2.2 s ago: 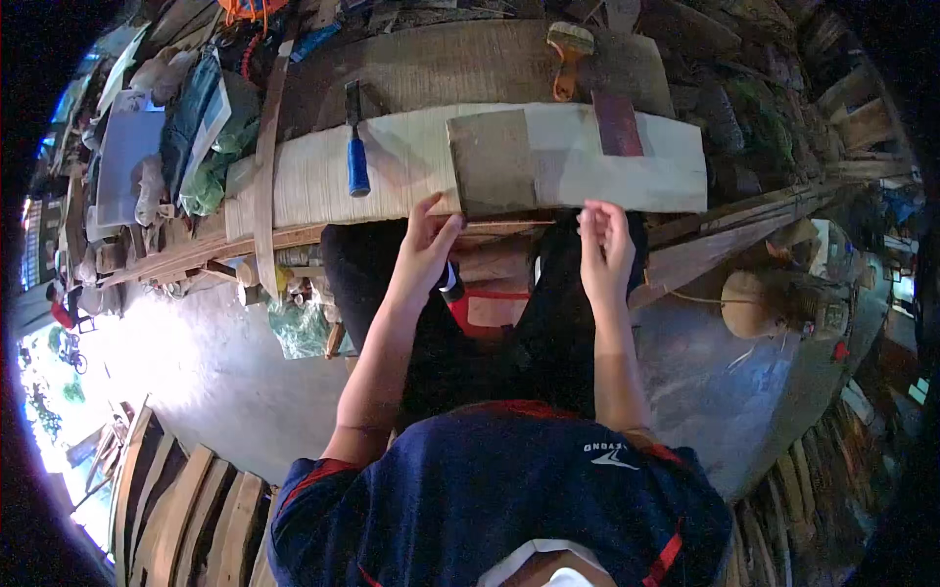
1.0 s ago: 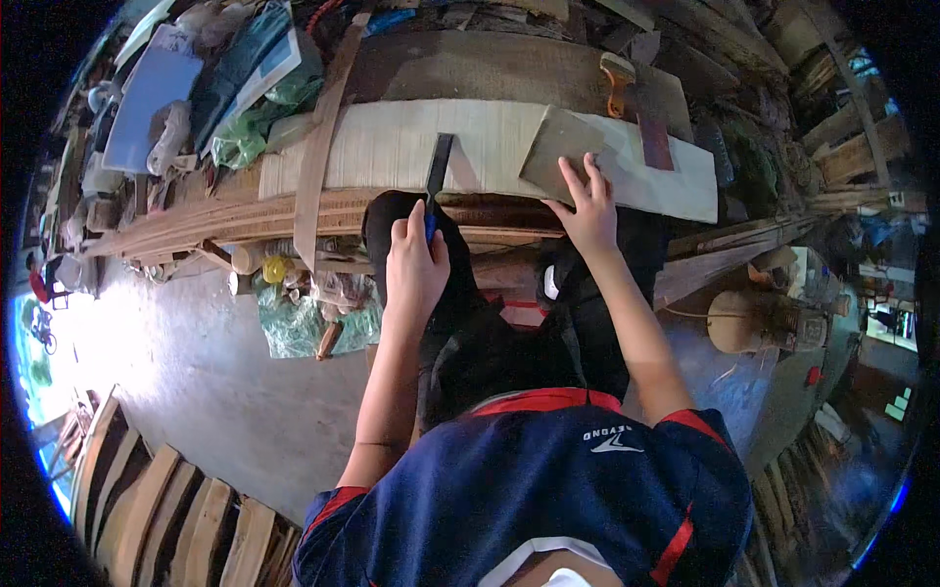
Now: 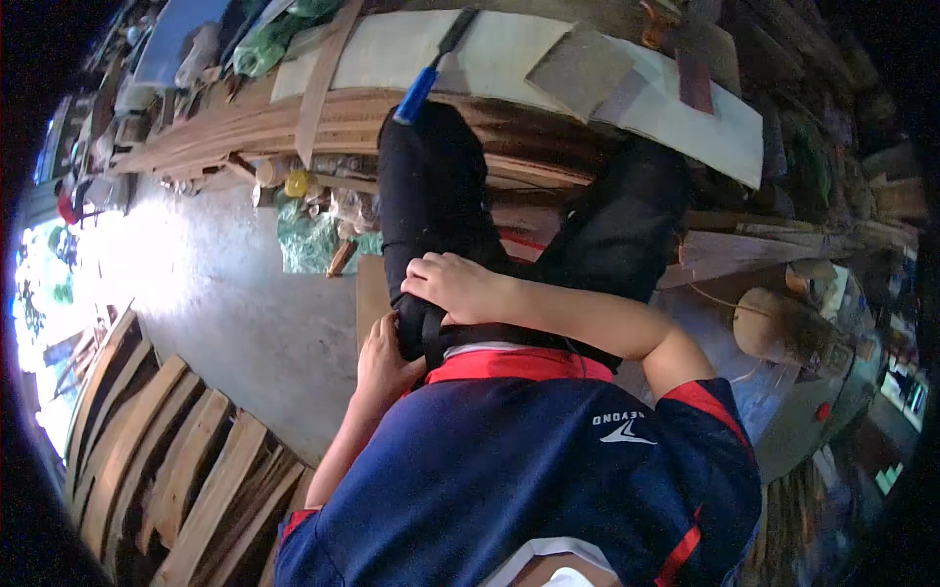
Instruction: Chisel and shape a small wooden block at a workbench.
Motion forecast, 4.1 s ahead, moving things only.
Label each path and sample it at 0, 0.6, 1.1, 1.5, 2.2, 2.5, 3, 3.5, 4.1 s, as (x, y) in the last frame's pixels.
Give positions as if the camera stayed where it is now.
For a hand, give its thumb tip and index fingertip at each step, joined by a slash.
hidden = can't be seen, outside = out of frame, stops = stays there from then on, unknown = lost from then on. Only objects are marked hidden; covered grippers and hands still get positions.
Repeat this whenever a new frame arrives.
blue-handled chisel: (435, 65) (435, 65) (435, 65) (435, 65) (435, 65) (435, 65) (435, 65) (435, 65) (435, 87)
left hand: (422, 357)/(396, 314) (416, 320)/(410, 286) (402, 350)/(404, 336) (385, 336)/(389, 313) (379, 326)/(365, 305) (371, 341)/(354, 326) (395, 330)/(374, 322) (403, 245)/(395, 207) (431, 108)/(421, 87)
right hand: (440, 323)/(414, 292) (428, 304)/(421, 297) (426, 309)/(411, 298) (412, 306)/(401, 297) (415, 303)/(401, 270) (410, 306)/(405, 286) (392, 314)/(399, 301) (417, 261)/(406, 250) (561, 85)/(617, 43)

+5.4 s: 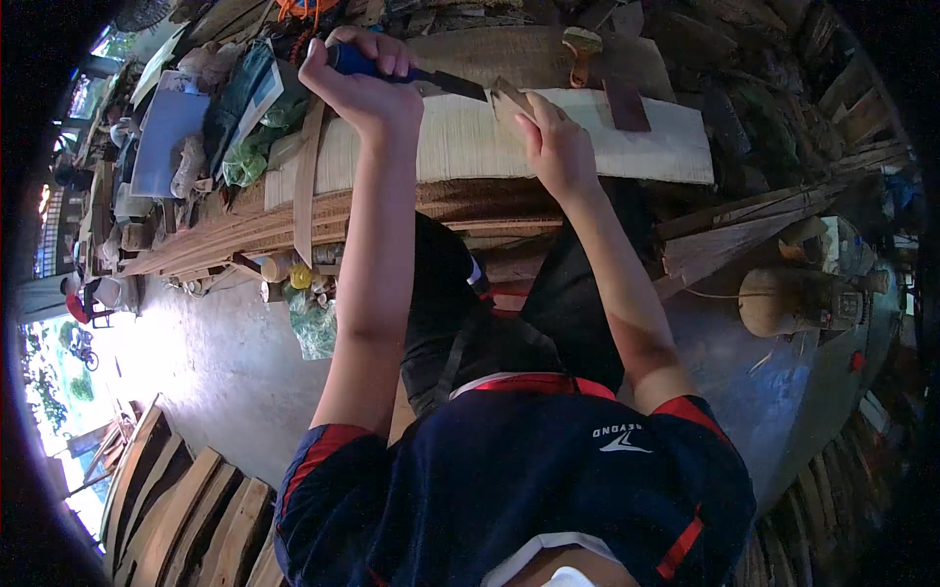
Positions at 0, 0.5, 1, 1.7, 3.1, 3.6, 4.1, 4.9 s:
blue-handled chisel: (411, 73) (422, 64) (433, 55) (442, 95) (424, 152) (404, 123) (395, 140) (442, 116)
small wooden block: (514, 107) (512, 106) (506, 112) (493, 113) (578, 157) (589, 153) (580, 144) (552, 106)
long pale wooden board: (482, 136) (482, 136) (482, 136) (482, 136) (479, 103) (464, 52) stops
orange-handled paintbrush: (580, 54) (580, 54) (580, 54) (580, 54) (580, 54) hidden hidden (550, 3)
left hand: (307, 51)/(357, 47) (308, 34)/(371, 38) (346, 6)/(399, 12) (457, 64)/(428, 59) (428, 158)/(434, 129) (420, 103)/(426, 87) (428, 114)/(420, 88) (450, 125)/(449, 101)
right hand: (521, 118)/(531, 97) (518, 123)/(528, 103) (514, 127)/(523, 106) (506, 149)/(509, 117) (622, 160)/(614, 155) (632, 151)/(623, 156) (612, 140)/(610, 150) (544, 16)/outside

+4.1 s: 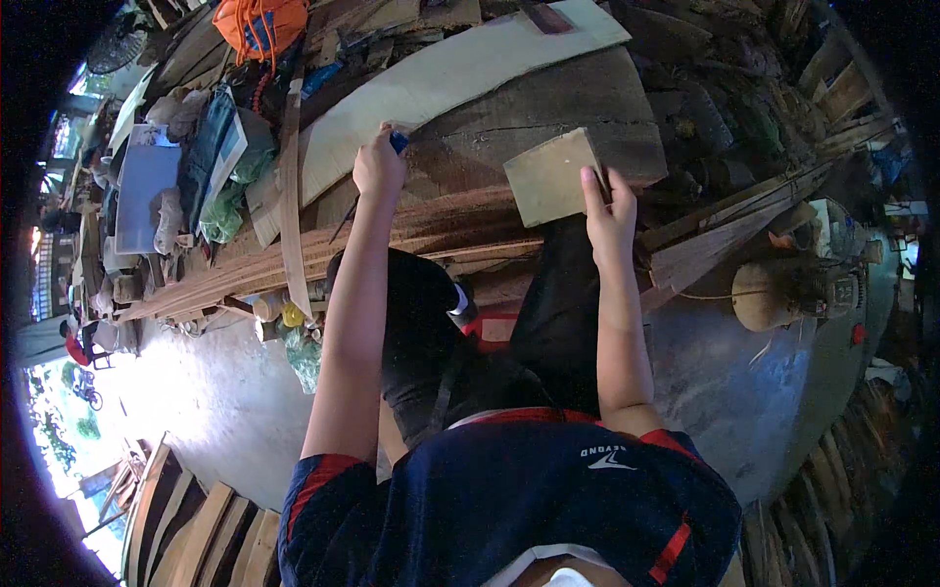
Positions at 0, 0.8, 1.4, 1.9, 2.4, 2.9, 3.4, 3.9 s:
blue-handled chisel: (369, 182) (415, 163) (400, 174) (381, 183) (349, 222) (385, 156) (425, 95) (441, 96)
small wooden block: (555, 178) (523, 139) (523, 139) (519, 147) (532, 160) (505, 137) (501, 140) (494, 139)
orange-handled paintbrush: hidden (517, 15) (506, 3) (516, 40) stops
left hand: (400, 150)/(390, 123) (423, 161)/(420, 135) (401, 175)/(400, 137) (401, 166)/(400, 130) (364, 184)/(361, 200) (298, 136)/(341, 129) (348, 56)/(383, 62) (366, 52)/(396, 59)
right hand: (589, 169)/(587, 178) (514, 31)/(511, 9) (535, 46)/(515, 32) (521, 180)/(551, 114) (525, 171)/(564, 142) (515, 148)/(528, 122) (512, 154)/(523, 133) (510, 154)/(517, 135)

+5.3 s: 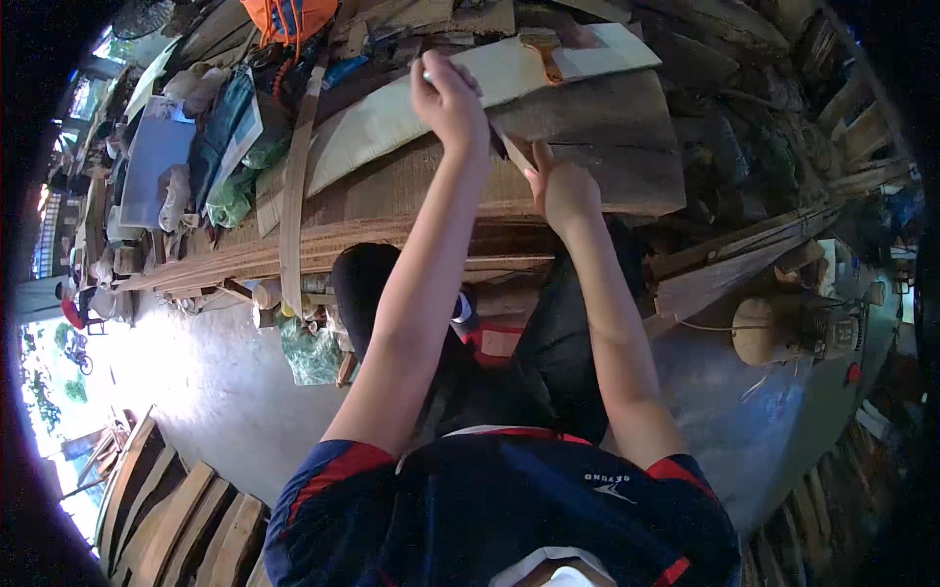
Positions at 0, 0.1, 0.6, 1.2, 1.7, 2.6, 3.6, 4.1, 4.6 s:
blue-handled chisel: (473, 112) (449, 137) (355, 235) (371, 249) (371, 254) (376, 234) (477, 87) (469, 76) (480, 98)
small wooden block: (520, 157) (523, 169) (546, 185) (519, 175) (531, 179) (530, 158) (523, 164) stops
left hand: (422, 54)/(447, 69) (374, 90)/(400, 99) (261, 233)/(297, 222) (280, 242)/(312, 233) (278, 245)/(311, 240) (272, 209)/(304, 204) outside/(432, 1) outside outside
right hand: (530, 172)/(540, 147) (535, 177)/(536, 156) (569, 185)/(556, 178) (563, 166)/(550, 157) (547, 160)/(563, 151) (542, 166)/(556, 140) (529, 177)/(540, 146) (527, 178)/(536, 148) (527, 180)/(537, 155)

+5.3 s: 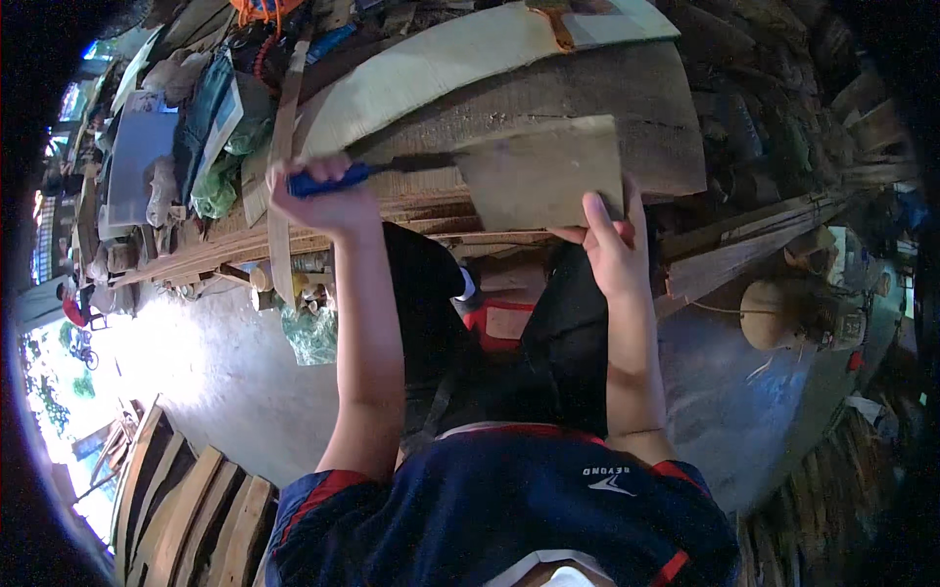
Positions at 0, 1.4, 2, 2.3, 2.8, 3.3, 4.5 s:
blue-handled chisel: (372, 170) (442, 238) (451, 237) (464, 205) (470, 195) (466, 201) (453, 251)
small wooden block: (543, 175) (520, 178) (486, 159) (489, 160) (487, 159) (488, 157) (466, 154)
left hand: (270, 182)/(291, 179) (442, 278)/(433, 267) (451, 266)/(444, 229) (466, 238)/(464, 203) (470, 226)/(469, 192) (464, 220)/(463, 212) (452, 285)/(447, 247)
right hand: (589, 195)/(590, 164) (553, 205)/(555, 193) (495, 217)/(547, 172) (490, 204)/(539, 132) (489, 199)/(537, 132) (490, 196)/(538, 131) (488, 207)/(508, 185)

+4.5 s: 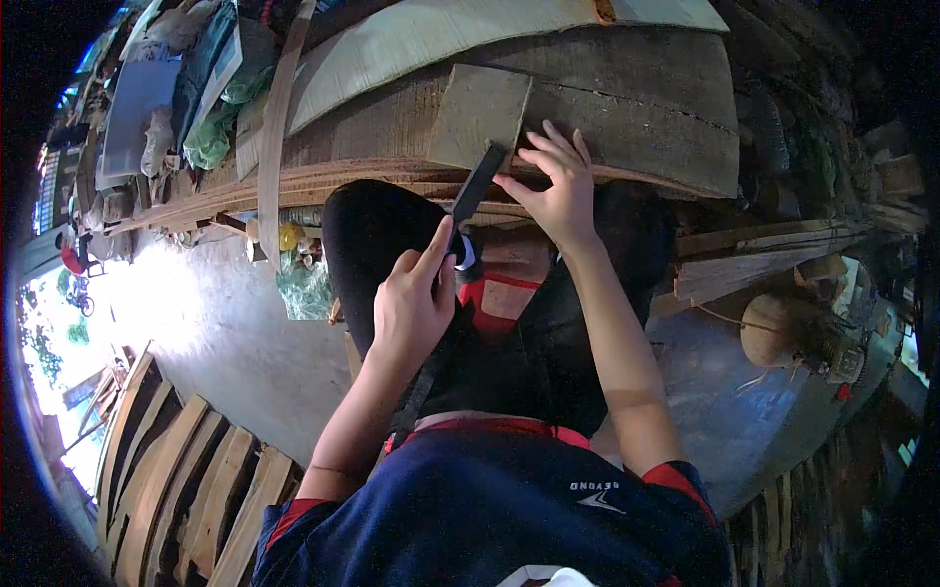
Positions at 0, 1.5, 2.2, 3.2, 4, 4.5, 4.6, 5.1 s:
blue-handled chisel: (454, 223) (478, 144) (462, 210) (479, 143) (450, 183) (442, 176) (444, 165) (453, 146)
left hand: (449, 260)/(448, 218) (480, 177)/(480, 140) (458, 249)/(458, 207) (476, 180)/(475, 141) (451, 217)/(446, 175) (442, 212)/(437, 167) (444, 203)/(439, 160) (448, 188)/(446, 141)
right hand: (498, 179)/(523, 158) (496, 177)/(526, 161) (500, 174)/(526, 161) (500, 172)/(524, 159) (488, 167)/(526, 124) (486, 160)/(509, 126) stops

